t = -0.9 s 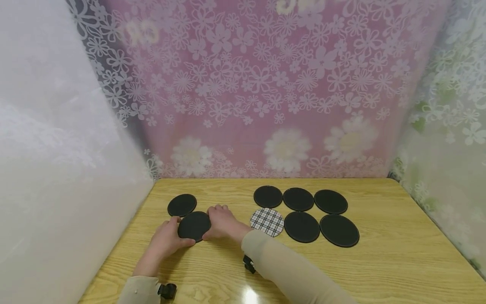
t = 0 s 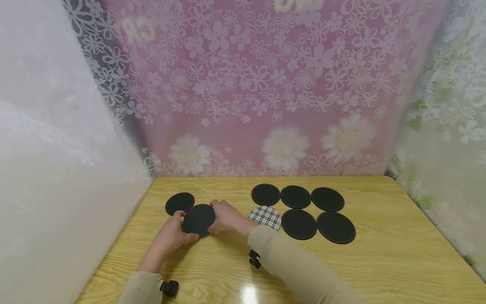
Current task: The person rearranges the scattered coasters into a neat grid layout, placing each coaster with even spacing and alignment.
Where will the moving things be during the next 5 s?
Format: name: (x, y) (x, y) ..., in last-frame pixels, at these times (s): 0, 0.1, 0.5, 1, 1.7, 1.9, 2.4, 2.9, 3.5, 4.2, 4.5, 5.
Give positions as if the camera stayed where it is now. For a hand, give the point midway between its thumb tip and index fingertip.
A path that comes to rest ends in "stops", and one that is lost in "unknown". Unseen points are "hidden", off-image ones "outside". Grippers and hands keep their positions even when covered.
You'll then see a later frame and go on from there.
round black coaster: (199, 220) (202, 218) (215, 212) (228, 211) (231, 213) stops
left hand: (197, 224) (200, 222) (214, 215) (226, 215) (228, 216) (229, 217) (230, 218) (231, 219) (230, 219) (230, 219) (230, 217) (219, 207)
right hand: (214, 218) (217, 216) (229, 211) (241, 210) (244, 212) (245, 213) (247, 213) (248, 213) (247, 214) (248, 213) (247, 211) (236, 201)

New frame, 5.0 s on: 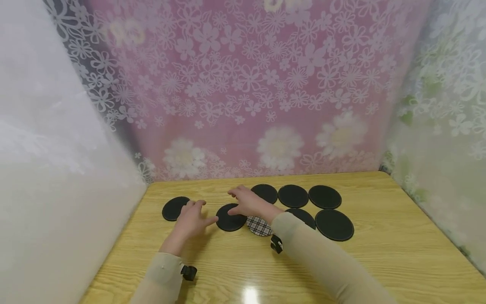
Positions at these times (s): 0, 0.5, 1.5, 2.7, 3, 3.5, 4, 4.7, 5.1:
round black coaster: (176, 209) (176, 209) (177, 207) (193, 215) (193, 215) (194, 212) (198, 205) (213, 198) (225, 192)
left hand: (216, 209) (195, 206) (180, 210) (191, 220) (192, 220) (192, 216) (195, 210) (211, 201) (222, 195)
right hand: (233, 202) (216, 206) (207, 212) (210, 216) (210, 215) (210, 211) (214, 206) (229, 198) (240, 191)

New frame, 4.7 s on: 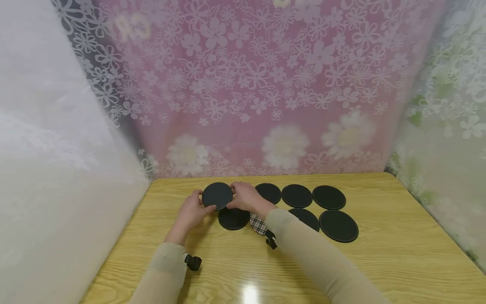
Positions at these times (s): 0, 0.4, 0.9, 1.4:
round black coaster: (217, 196) (229, 191) (235, 188) (238, 189)
left hand: (214, 199) (225, 193) (233, 190) (235, 191)
right hand: (232, 197) (243, 190) (250, 187) (254, 189)

